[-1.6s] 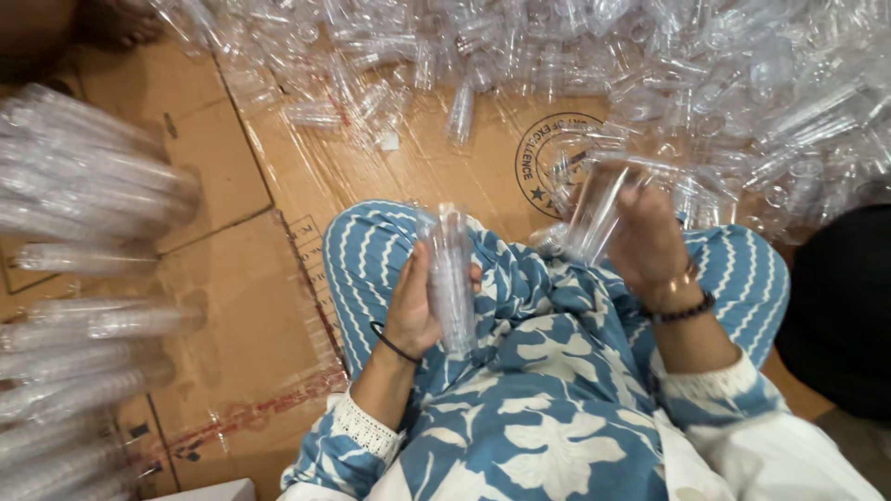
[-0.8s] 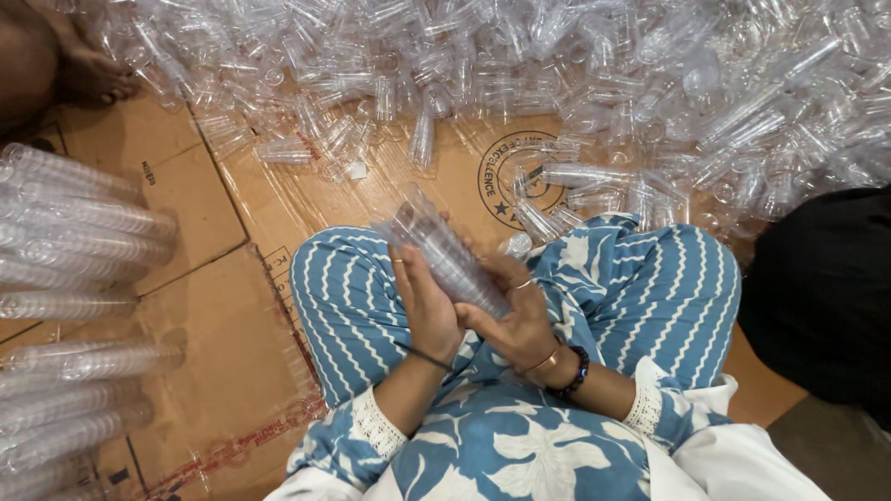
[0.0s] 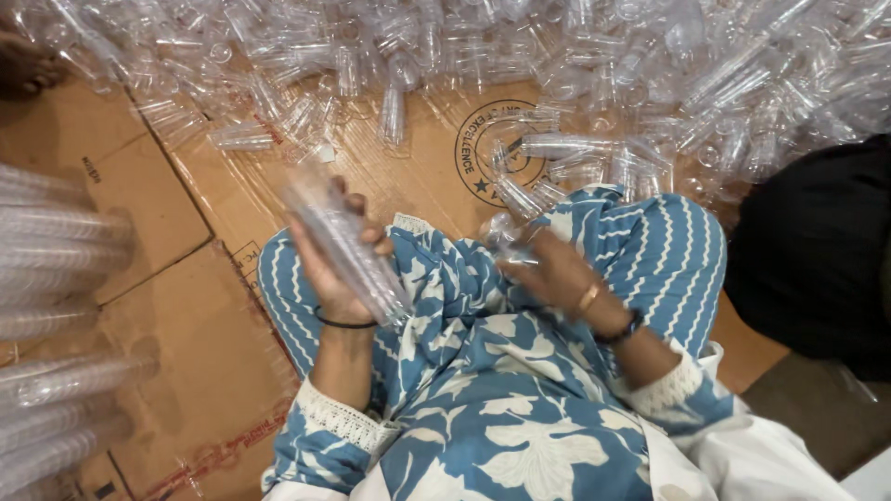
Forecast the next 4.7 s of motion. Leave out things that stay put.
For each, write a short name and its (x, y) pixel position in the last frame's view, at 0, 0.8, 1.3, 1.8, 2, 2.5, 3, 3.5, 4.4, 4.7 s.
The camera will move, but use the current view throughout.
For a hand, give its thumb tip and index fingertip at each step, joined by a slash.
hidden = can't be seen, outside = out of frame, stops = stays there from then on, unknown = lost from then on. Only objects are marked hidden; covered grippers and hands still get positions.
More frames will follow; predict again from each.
tall stack of clear plastic cups: (348, 250) (473, 320) (463, 334) (421, 251) (445, 238) (371, 206) (357, 233) (394, 260) (459, 292) (485, 279)
clear plastic cup: (512, 242) (480, 259) (520, 204) (480, 308) hidden hidden hidden hidden hidden hidden
left hand: (292, 220)/(345, 181) (444, 266)/(499, 280) (434, 254)/(493, 275) (338, 198)/(396, 166) (403, 223)/(434, 186) (325, 218)/(372, 164) (301, 209)/(361, 169) (345, 220)/(374, 182) (441, 228)/(489, 244) (416, 225)/(470, 244)
right hand: (498, 272)/(505, 232) (497, 270)/(486, 250) (530, 202)/(541, 165) (485, 317)/(473, 285) (473, 276)/(472, 237) (496, 275)/(473, 256) (530, 248)/(514, 227) (491, 241)/(489, 213) (487, 239)/(465, 208) (521, 281)/(512, 230)

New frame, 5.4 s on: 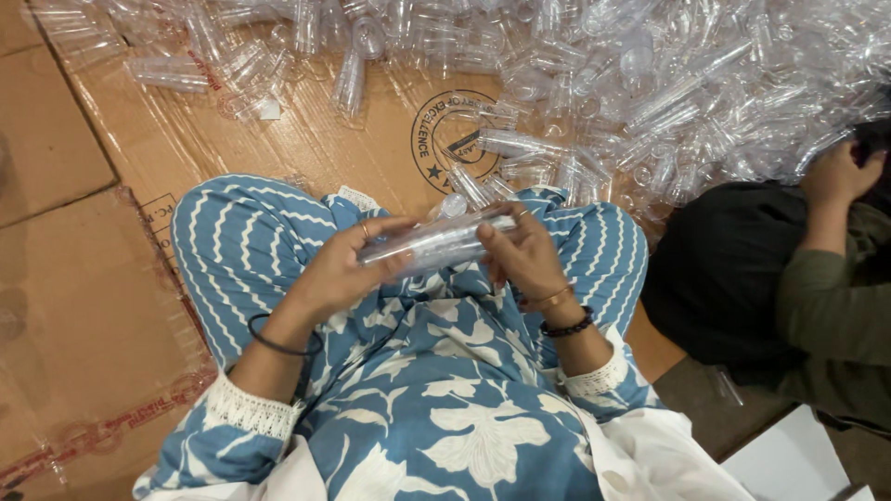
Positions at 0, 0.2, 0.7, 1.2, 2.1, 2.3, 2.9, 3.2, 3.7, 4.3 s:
tall stack of clear plastic cups: (437, 244) (433, 244) (440, 248) (450, 237) (442, 238) (417, 246) (331, 246) (347, 254) (424, 304) (450, 264)
left hand: (404, 254)/(413, 230) (413, 267)/(415, 236) (404, 246)/(426, 253) (425, 254)/(431, 236) (412, 254)/(430, 241) (411, 264)/(418, 232) (303, 166)/(345, 152) (329, 182)/(366, 178) (438, 255)/(431, 224) (431, 305)/(408, 232)
right hand: (484, 230)/(485, 217) (491, 226)/(484, 201) (514, 225)/(509, 197) (500, 232)/(510, 193) (442, 267)/(506, 181) (419, 284)/(454, 192) (436, 113)/(432, 90) (456, 98)/(462, 103) (465, 259)/(460, 261) (507, 265)/(489, 217)

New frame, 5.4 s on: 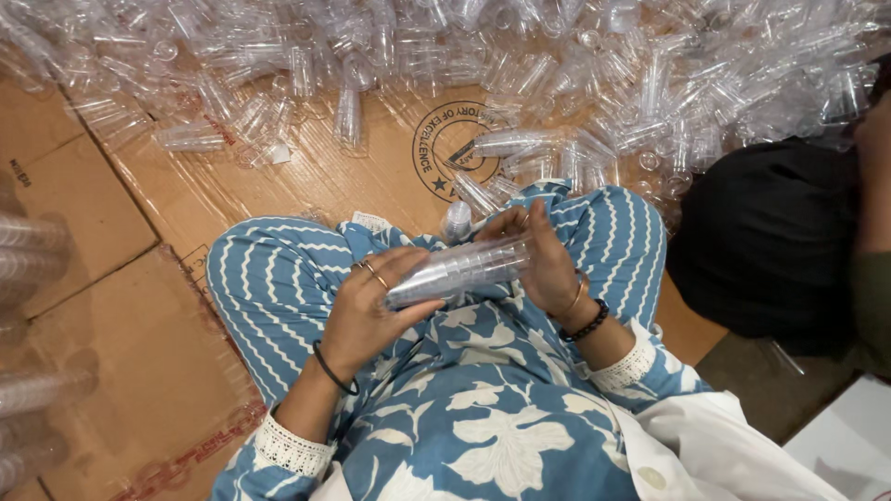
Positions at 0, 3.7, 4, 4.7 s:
tall stack of clear plastic cups: (459, 271) (27, 371) stops
left hand: (438, 308)/(423, 254) (406, 119)/(392, 111) (425, 132)/(408, 102) (494, 261)/(467, 217)

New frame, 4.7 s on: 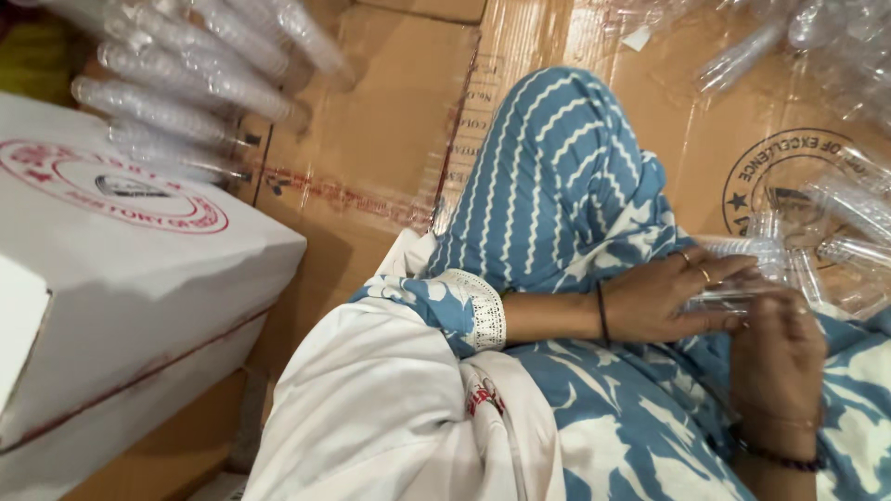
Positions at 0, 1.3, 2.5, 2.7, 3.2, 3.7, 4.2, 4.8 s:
tall stack of clear plastic cups: (309, 38) (303, 57) hidden hidden hidden hidden hidden hidden
short stack of clear plastic cups: (731, 292) (700, 217) (706, 250) (703, 277) (700, 281) (685, 280) (705, 259) (658, 220)
clear plastic cup: hidden hidden hidden hidden hidden (859, 328) (814, 352) hidden
left hand: (731, 329)/(753, 263) (342, 72)/(302, 85) (696, 286)/(717, 229) (706, 305)/(743, 246) (712, 313)/(734, 252) (712, 284)/(729, 239) (685, 287)/(727, 218) (663, 186)/(694, 165)
right hand: (772, 304)/(750, 301) (745, 209)/(740, 213) (720, 305)/(789, 264) (736, 314)/(738, 286) (745, 324)/(727, 306) outside (859, 346)/(882, 321) (710, 240)/(717, 233)

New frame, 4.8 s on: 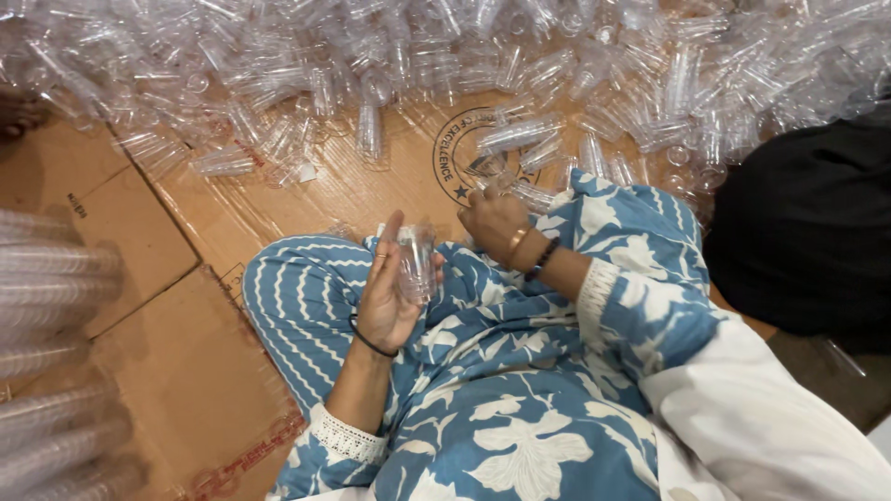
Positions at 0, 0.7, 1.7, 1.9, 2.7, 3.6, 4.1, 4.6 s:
short stack of clear plastic cups: (416, 264) (378, 247) (435, 176) (432, 183) (444, 172) (467, 166) (457, 171) (410, 183)
left hand: (391, 250)/(400, 217) (340, 229)/(360, 205) (426, 155)/(434, 154) (442, 170)/(438, 153) (455, 180)/(442, 140) (458, 181)/(459, 168) (465, 194)/(452, 149) (397, 146)/(405, 142)
right hand: (474, 226)/(472, 219) (506, 263)/(489, 248) (483, 175)/(508, 142) (492, 162)/(507, 126) (485, 168)/(478, 163) (505, 176)/(500, 164) (488, 185)/(480, 178) (481, 120)/(483, 104)

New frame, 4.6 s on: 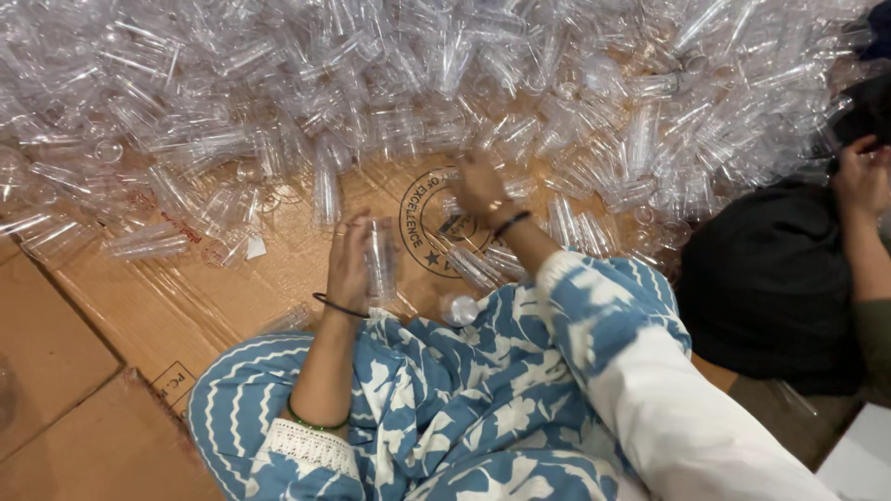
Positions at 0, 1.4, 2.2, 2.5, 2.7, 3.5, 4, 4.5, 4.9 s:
short stack of clear plastic cups: (379, 260) (408, 229) (374, 285) (361, 274) (361, 275) (380, 265) (401, 270) (374, 271) (447, 426)
clear plastic cup: hidden (442, 208) (562, 250) (557, 297) (538, 288) hidden hidden hidden hidden
clear plastic cup: hidden hidden hidden hidden hidden hidden hidden (481, 153) (523, 365)
left hand: (363, 224)/(369, 213) (419, 242)/(400, 217) (340, 237)/(365, 208) (325, 236)/(339, 205) (318, 230)/(346, 214) (357, 217)/(364, 209) (412, 240)/(401, 212) (356, 215)/(363, 211) (476, 369)/(495, 360)
right hand: (448, 179)/(449, 161) (463, 209)/(461, 199) (591, 235)/(555, 216) (575, 275)/(542, 259) (527, 293)/(527, 261) (429, 194)/(414, 177) (423, 236)/(424, 236) (496, 149)/(491, 138) (542, 335)/(530, 333)

